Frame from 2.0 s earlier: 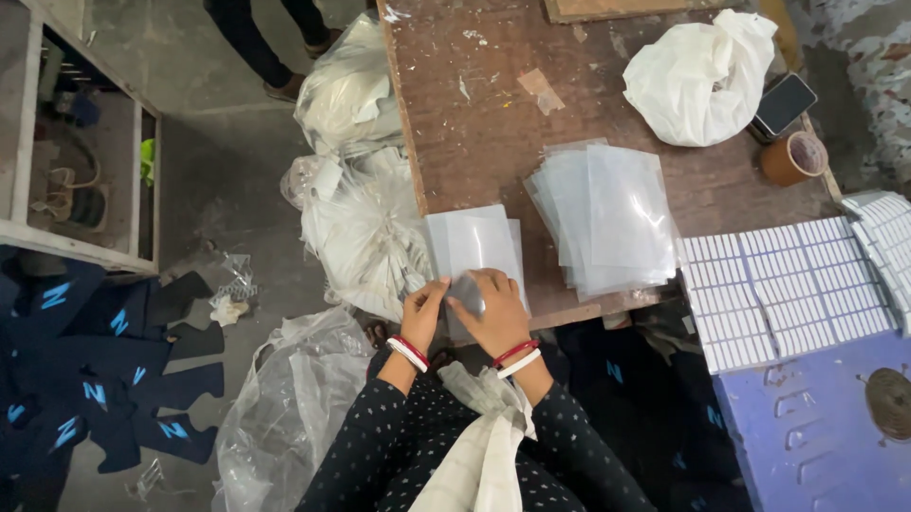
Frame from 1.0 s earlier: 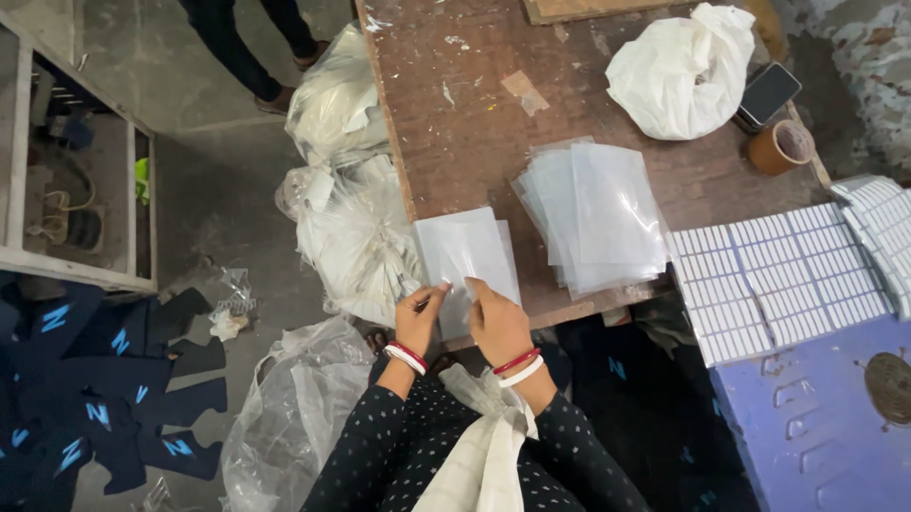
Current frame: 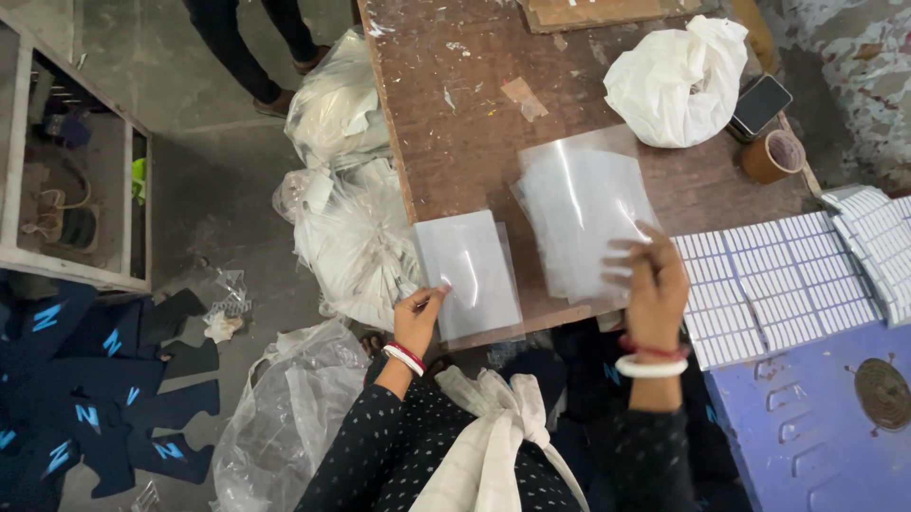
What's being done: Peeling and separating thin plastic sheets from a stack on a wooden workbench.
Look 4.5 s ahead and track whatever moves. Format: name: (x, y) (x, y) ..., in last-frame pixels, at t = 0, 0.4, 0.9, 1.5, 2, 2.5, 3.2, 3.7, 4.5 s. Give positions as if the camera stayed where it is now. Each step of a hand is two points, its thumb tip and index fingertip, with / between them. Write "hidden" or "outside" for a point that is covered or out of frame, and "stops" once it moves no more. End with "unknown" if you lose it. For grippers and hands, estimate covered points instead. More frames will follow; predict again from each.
clear plastic sheet: (587, 210) (475, 285) hidden hidden hidden hidden hidden hidden hidden
clear plastic sheet: hidden hidden (577, 231) (466, 275) hidden hidden hidden hidden hidden
clear plastic sheet: hidden hidden hidden hidden (492, 254) (465, 271) hidden hidden hidden
clear plastic sheet: hidden hidden hidden hidden hidden hidden (585, 203) (477, 283) (467, 267)
left hand: (443, 292)/(448, 294) (442, 294)/(450, 295) (440, 302)/(450, 297) (440, 302)/(415, 267) (441, 299)/(416, 264) (440, 294)/(439, 276) (444, 294)/(447, 282) (443, 294)/(444, 291) (437, 294)/(432, 275)
right hand: (637, 257)/(635, 227) (523, 305)/(537, 294) (617, 266)/(618, 252) (486, 301)/(517, 277) (552, 269)/(555, 255) (461, 314)/(472, 291) (655, 228)/(654, 219) (506, 289)/(527, 256) (443, 319)/(465, 279)

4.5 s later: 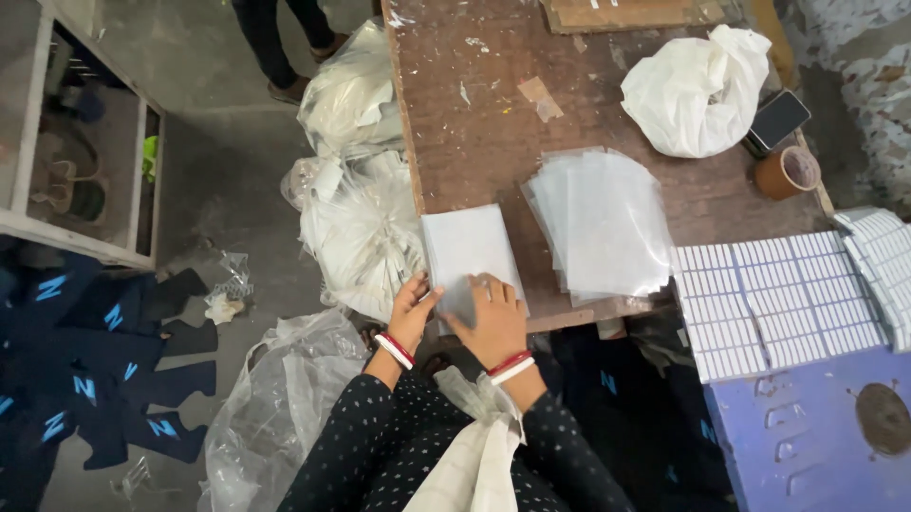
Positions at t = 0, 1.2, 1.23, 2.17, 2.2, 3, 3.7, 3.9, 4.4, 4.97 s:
clear plastic sheet: hidden hidden hidden hidden hidden (608, 229) (471, 266) stops
right hand: (444, 313)/(469, 275) (460, 306)/(476, 267) (460, 306)/(477, 266) (539, 288)/(549, 267) (513, 298)/(525, 274) (643, 256)/(656, 242) (453, 310)/(476, 287) (458, 311)/(476, 288) (459, 324)/(474, 299) (463, 321)/(470, 308)

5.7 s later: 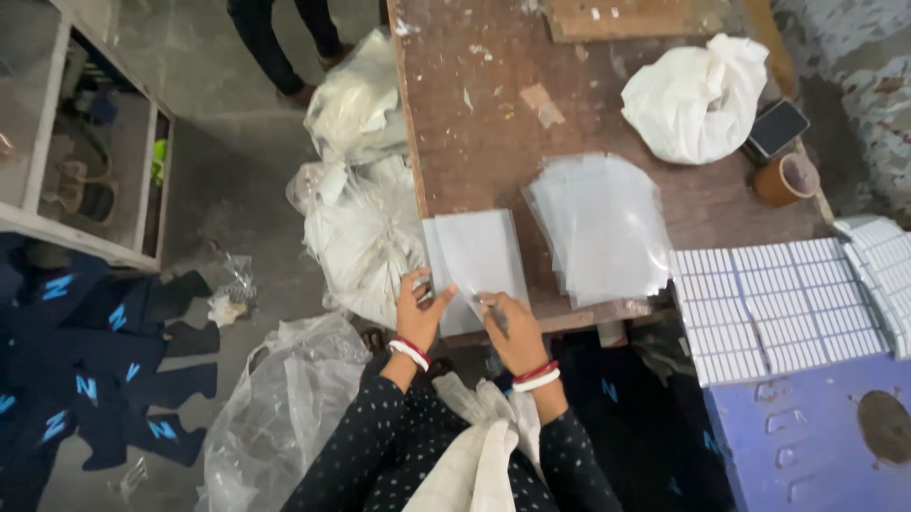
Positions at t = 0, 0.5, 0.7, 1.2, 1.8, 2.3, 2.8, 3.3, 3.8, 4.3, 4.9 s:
clear plastic sheet: hidden hidden hidden hidden hidden hidden hidden (622, 229) (472, 249) hidden hidden
clear plastic sheet: hidden hidden hidden hidden hidden hidden hidden hidden hidden (607, 203) (470, 269)
left hand: (453, 291)/(430, 271) (457, 296)/(453, 300) (454, 297)/(456, 294) (447, 301)/(458, 303) (439, 305)/(451, 305) (448, 300)/(459, 299) (442, 297)/(450, 296) (451, 298)/(446, 300) (456, 311)/(462, 315) (445, 316)/(449, 314) (455, 315)/(427, 274)
right hand: (483, 314)/(483, 307) (469, 294)/(467, 286) (469, 298)/(463, 284) (459, 306)/(464, 289) (458, 306)/(460, 289) (469, 302)/(462, 291) (480, 294)/(485, 285) (667, 273)/(668, 275) (507, 296)/(501, 306) (630, 247)/(648, 232) (493, 303)/(530, 280)

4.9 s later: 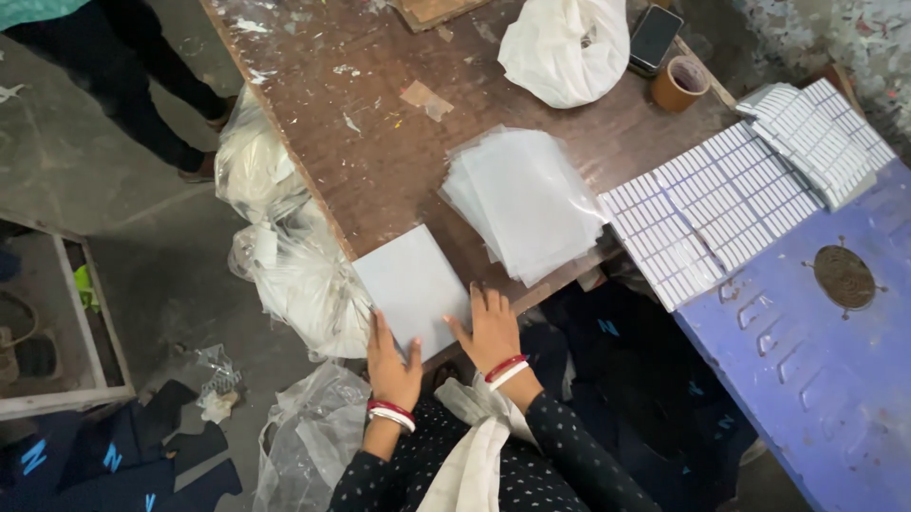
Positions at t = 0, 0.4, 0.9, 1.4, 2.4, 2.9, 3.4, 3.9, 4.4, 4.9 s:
clear plastic sheet: hidden hidden (531, 203) (414, 292) hidden hidden hidden hidden hidden hidden
clear plastic sheet: hidden hidden hidden hidden (519, 208) (528, 202) (548, 189) (410, 270) (413, 292) hidden
clear plastic sheet: hidden hidden hidden hidden hidden hidden hidden hidden (534, 207) (408, 290)
left hand: (417, 340)/(375, 310) (424, 339)/(396, 310) (423, 341)/(378, 316) (424, 340)/(380, 316) (416, 329)/(367, 308) (458, 326)/(425, 284) (419, 302)/(422, 291) (442, 328)/(444, 319) (419, 347)/(362, 319) (418, 345)/(381, 317)
right hand: (447, 317)/(475, 281) (445, 314)/(444, 288) (573, 221)/(583, 207) (452, 323)/(468, 286) (569, 211)/(562, 195) (575, 206)/(566, 193) (602, 191)/(596, 179) (463, 272)/(465, 240) (553, 258)/(566, 232) (442, 316)/(442, 282)

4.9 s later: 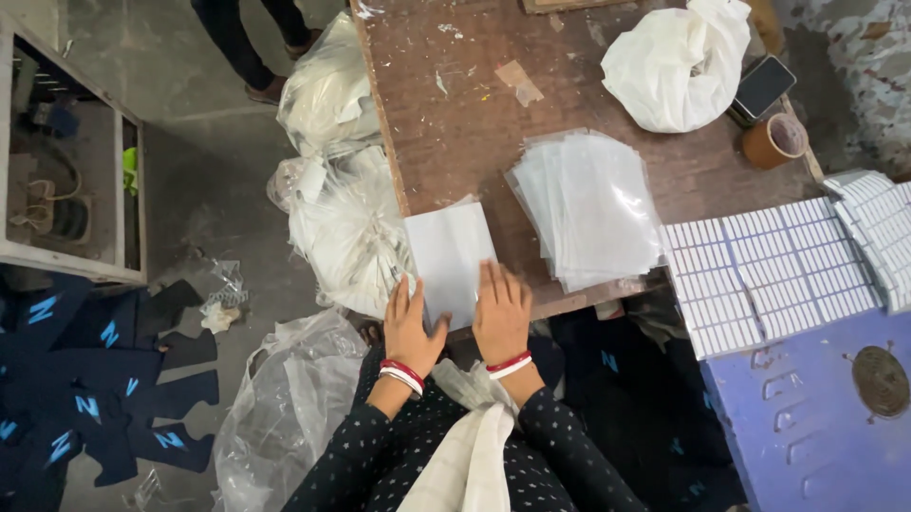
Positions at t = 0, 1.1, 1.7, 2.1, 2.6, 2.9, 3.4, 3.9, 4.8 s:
clear plastic sheet: hidden hidden hidden hidden hidden hidden (604, 205) (454, 262) (454, 264)
left hand: (446, 317)/(419, 280) (446, 315)/(429, 279) (446, 312)/(419, 278) (445, 310)/(426, 275) (446, 309)/(437, 269) (461, 312)/(433, 261) (473, 329)/(462, 288) (466, 331)/(461, 294) (460, 326)/(413, 279)
right hand: (480, 294)/(489, 262) (477, 305)/(476, 271) (537, 289)/(539, 268) (477, 299)/(489, 273) (456, 292)/(459, 274) (494, 266)/(490, 263) (616, 218)/(615, 197) (487, 282)/(500, 261) (472, 294)/(503, 269)

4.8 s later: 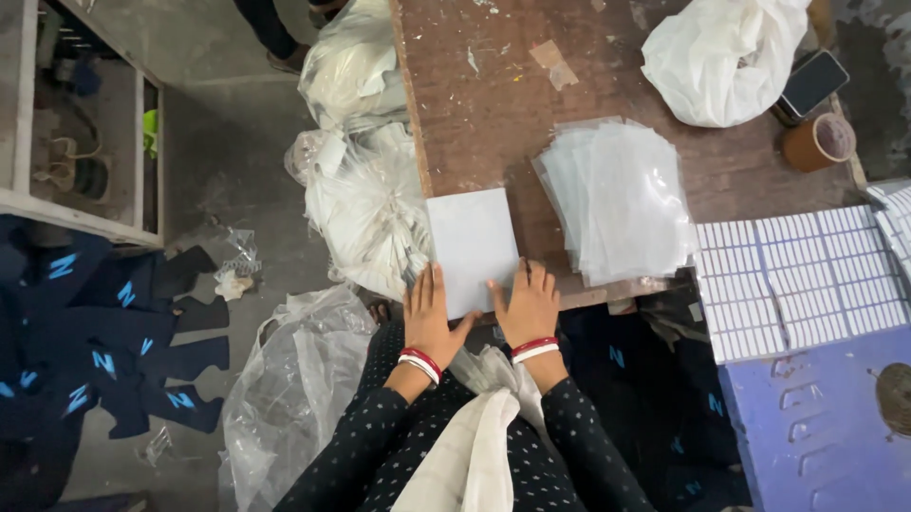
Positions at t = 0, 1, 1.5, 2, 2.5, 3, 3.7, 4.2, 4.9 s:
clear plastic sheet: hidden hidden hidden hidden hidden (638, 201) (472, 247) stops
left hand: (476, 315)/(432, 264) (477, 318)/(434, 267) (476, 320)/(437, 267) (479, 318)/(437, 269) (479, 318)/(436, 267) (479, 315)/(435, 264) (477, 316)/(436, 266) (467, 311)/(456, 262) (452, 289)/(430, 259)
right hand: (491, 284)/(524, 260) (524, 281)/(537, 257) (531, 277)/(529, 249) (576, 264)/(584, 255) (503, 282)/(503, 259) (683, 229)/(704, 210) (494, 298)/(505, 278) (467, 305)/(495, 276) (675, 225)/(662, 208)

